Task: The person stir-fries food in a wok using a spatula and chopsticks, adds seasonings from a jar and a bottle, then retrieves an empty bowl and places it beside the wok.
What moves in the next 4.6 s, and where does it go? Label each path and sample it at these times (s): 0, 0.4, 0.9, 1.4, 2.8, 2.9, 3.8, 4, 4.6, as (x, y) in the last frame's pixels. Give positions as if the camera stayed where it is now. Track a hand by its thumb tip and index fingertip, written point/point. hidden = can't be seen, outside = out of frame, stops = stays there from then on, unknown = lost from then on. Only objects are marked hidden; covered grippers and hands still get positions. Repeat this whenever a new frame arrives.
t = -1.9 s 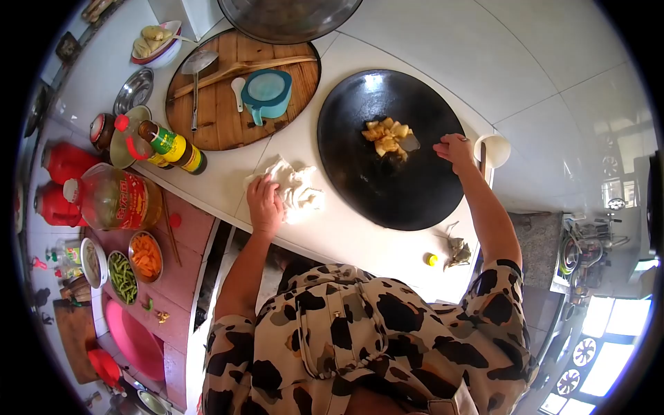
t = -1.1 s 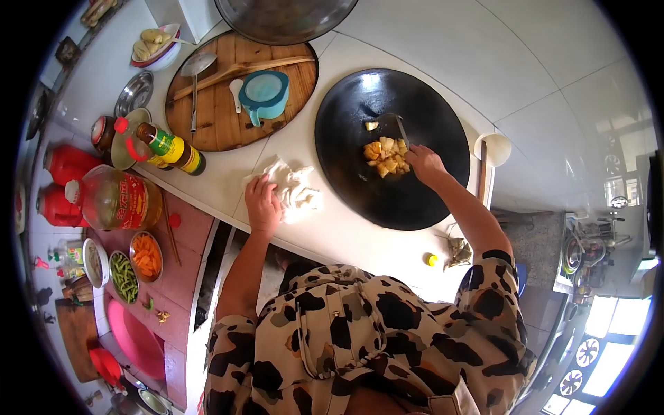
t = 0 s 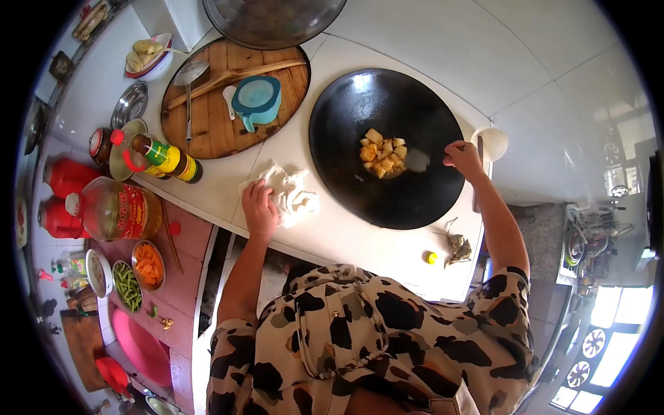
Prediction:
metal spatula: (431, 161) (409, 158) (414, 130) (408, 129) (408, 193) (403, 201) (398, 230) stops
left hand: (267, 199)/(270, 192) (267, 198)/(270, 191) (267, 198)/(270, 192) (266, 199)/(270, 191) (268, 199)/(272, 191) (268, 199)/(272, 191) (290, 202)/(280, 192) (304, 226)/(294, 215) (322, 239)/(317, 227)
right hand: (448, 148)/(445, 151) (426, 149)/(422, 149) (423, 154)/(417, 152) (425, 141)/(421, 140) (421, 230)/(417, 227) (404, 241)/(403, 233) (343, 350)/(345, 340) (337, 368)/(339, 361) (338, 374)/(340, 367)

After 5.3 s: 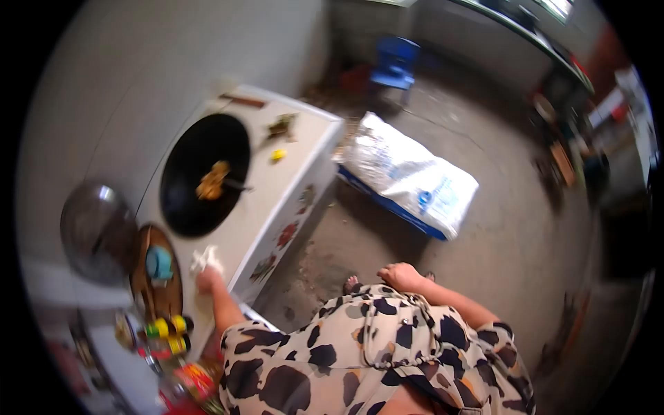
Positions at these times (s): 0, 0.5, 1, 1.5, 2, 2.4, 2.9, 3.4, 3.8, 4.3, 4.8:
glass jar of chili paste: hidden hidden hidden hidden outside outside outside outside outside outside (498, 33)
red jar lid: hidden hidden hidden hidden outside outside outside outside outside outside (508, 19)
left hand: (205, 268)/(206, 276) (391, 282)/(383, 285) (430, 202)/(425, 204) (486, 114)/(480, 112) (470, 103)/(465, 106) (439, 54)/(434, 55) (439, 14)/(436, 13) (437, 6)/(434, 7) (438, 2)/(434, 2) outside (498, 27)/(500, 33)
right hand: (383, 281)/(384, 278) (501, 277)/(500, 276) (534, 222)/(532, 221) (540, 132)/(537, 132) (515, 57)/(513, 56) (478, 9)/(476, 9) outside outside outside outside (505, 25)/(504, 26)

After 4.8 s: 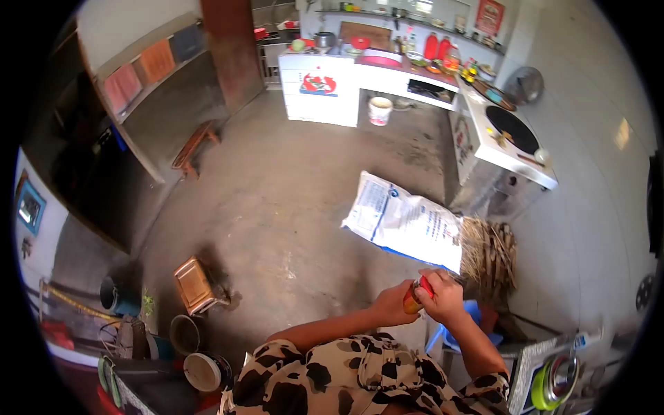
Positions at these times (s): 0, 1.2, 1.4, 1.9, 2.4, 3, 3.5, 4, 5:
glass jar of chili paste: (413, 299) (333, 100) (353, 83) (382, 64) (408, 69) (437, 75) (442, 77) (424, 64) (442, 73)
red jar lid: (425, 287) (337, 75) (359, 65) (398, 56) (427, 93) (481, 123) stops
pair of wooden chopsticks: hidden hidden hidden (446, 78) (446, 78) (446, 78) (446, 78) (448, 77) (481, 83)
left hand: (418, 314)/(415, 287) (328, 95)/(340, 95) (348, 79)/(355, 77) (382, 61)/(388, 54) (405, 65)/(413, 64) (438, 72)/(442, 72) (442, 73)/(445, 72) (428, 62)/(427, 61) (443, 70)/(447, 70)
right hand: (417, 290)/(423, 273) (333, 76)/(333, 73) (358, 63)/(356, 67) (404, 52)/(398, 55) (424, 89)/(428, 93) (479, 120)/(485, 120) (457, 87)/(456, 87) (440, 79)/(439, 79) (480, 80)/(480, 84)

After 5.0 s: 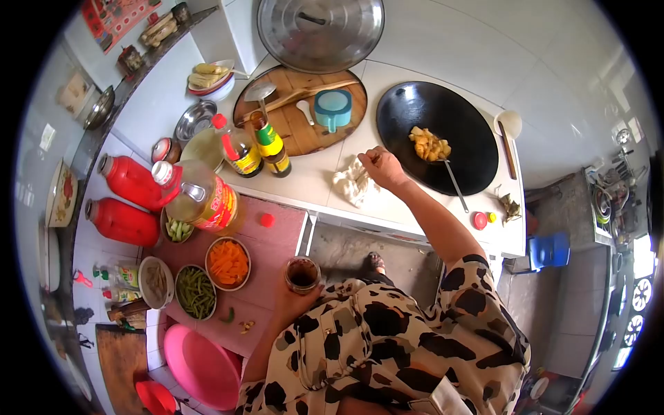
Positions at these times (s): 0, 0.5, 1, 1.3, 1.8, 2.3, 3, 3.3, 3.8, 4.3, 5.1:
glass jar of chili paste: (302, 276) (371, 196) (420, 165) (420, 158) (422, 151) (417, 137) (405, 140) (399, 141) (421, 135) (422, 142) (405, 137)
pair of wooden chopsticks: (365, 158) (463, 140) (461, 143) (451, 135) (457, 140) (470, 129) (455, 130) (461, 132) (458, 109) (461, 128) (477, 124)
left hand: (319, 288)/(301, 266) (384, 207)/(366, 179) (423, 171)/(418, 146) (418, 161)/(418, 139) (417, 153)/(418, 134) (421, 144)/(415, 125) (397, 154)/(385, 134) (406, 149)/(394, 129) (420, 142)/(419, 120) (419, 148)/(418, 128) (409, 145)/(399, 125)
right hand: (362, 156)/(368, 162) (497, 130)/(484, 135) (471, 165)/(469, 158) (458, 151)/(455, 144) (455, 138)/(448, 142) (482, 130)/(477, 133) (457, 135)/(457, 134) (473, 131)/(469, 134) (462, 124)/(462, 120) (455, 128)/(451, 132) (494, 127)/(490, 128)

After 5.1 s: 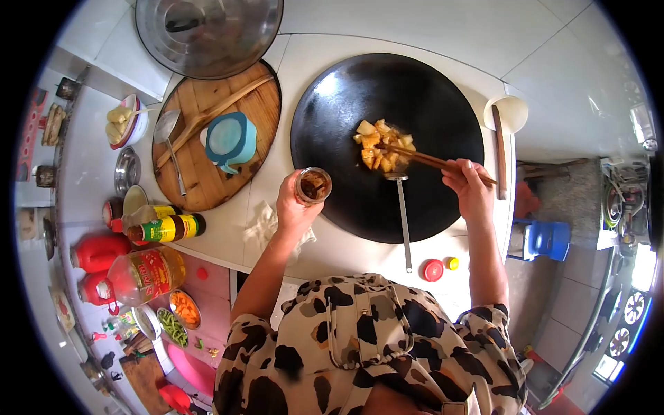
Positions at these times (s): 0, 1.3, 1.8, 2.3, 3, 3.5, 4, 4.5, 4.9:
glass jar of chili paste: (312, 187) (287, 217) (295, 219) (303, 222) (324, 220) (326, 199) (293, 212) (264, 224) (240, 222)
pair of wooden chopsticks: (434, 162) (402, 149) (426, 167) (385, 242) (372, 213) (404, 198) (417, 166) (407, 172) (432, 165)
left hand: (322, 195)/(300, 171) (304, 225)/(277, 203) (310, 228)/(284, 205) (316, 225)/(295, 204) (325, 220)/(314, 202) (332, 203)/(317, 182) (303, 219)/(279, 198) (281, 228)/(254, 211) (262, 219)/(243, 214)
right hand: (468, 162)/(461, 164) (406, 144)/(404, 142) (434, 168)/(433, 165) (420, 240)/(404, 237) (381, 203)/(369, 203) (442, 187)/(430, 186) (426, 161)/(424, 159) (413, 180)/(409, 174) (448, 163)/(442, 160)

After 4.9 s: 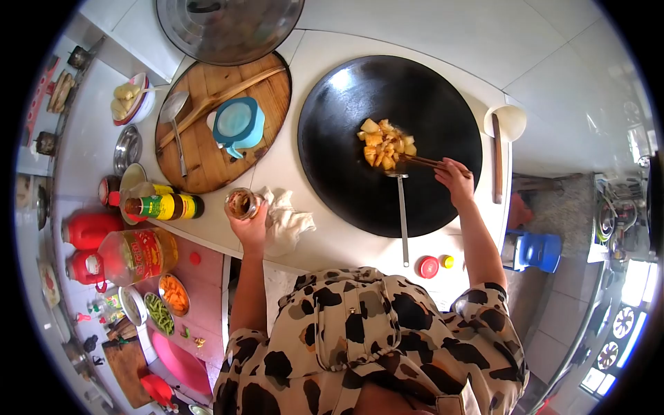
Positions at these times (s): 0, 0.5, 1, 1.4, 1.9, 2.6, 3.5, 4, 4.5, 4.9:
glass jar of chili paste: (242, 204) (235, 209) (234, 211) (238, 212) (286, 236) (296, 282) (441, 293) (482, 271) (476, 270) (476, 270)
red jar lid: (427, 267) (427, 267) (427, 267) (427, 267) (426, 257) (258, 328) (456, 328) (500, 283) (506, 280) hidden
pair of wooden chopsticks: (433, 164) (470, 184) (477, 192) (477, 192) (477, 192) (477, 192) (477, 192) (477, 192) (477, 192) (471, 182)
left hand: (264, 203)/(246, 196) (258, 207)/(238, 198) (259, 212)/(246, 204) (264, 218)/(250, 208) (287, 264)/(274, 240) (245, 332)/(273, 322) (429, 328)/(464, 296) (432, 312)/(449, 286) (294, 231)/(286, 217) (296, 233)/(291, 219)
right hand: (448, 163)/(443, 159) (492, 198)/(486, 196) (496, 210)/(487, 215) (463, 244)/(466, 241) (418, 263)/(435, 246) (269, 349)/(239, 321) (447, 337)/(463, 318) (492, 287)/(506, 273) (475, 233)/(480, 224) (482, 201)/(485, 197)

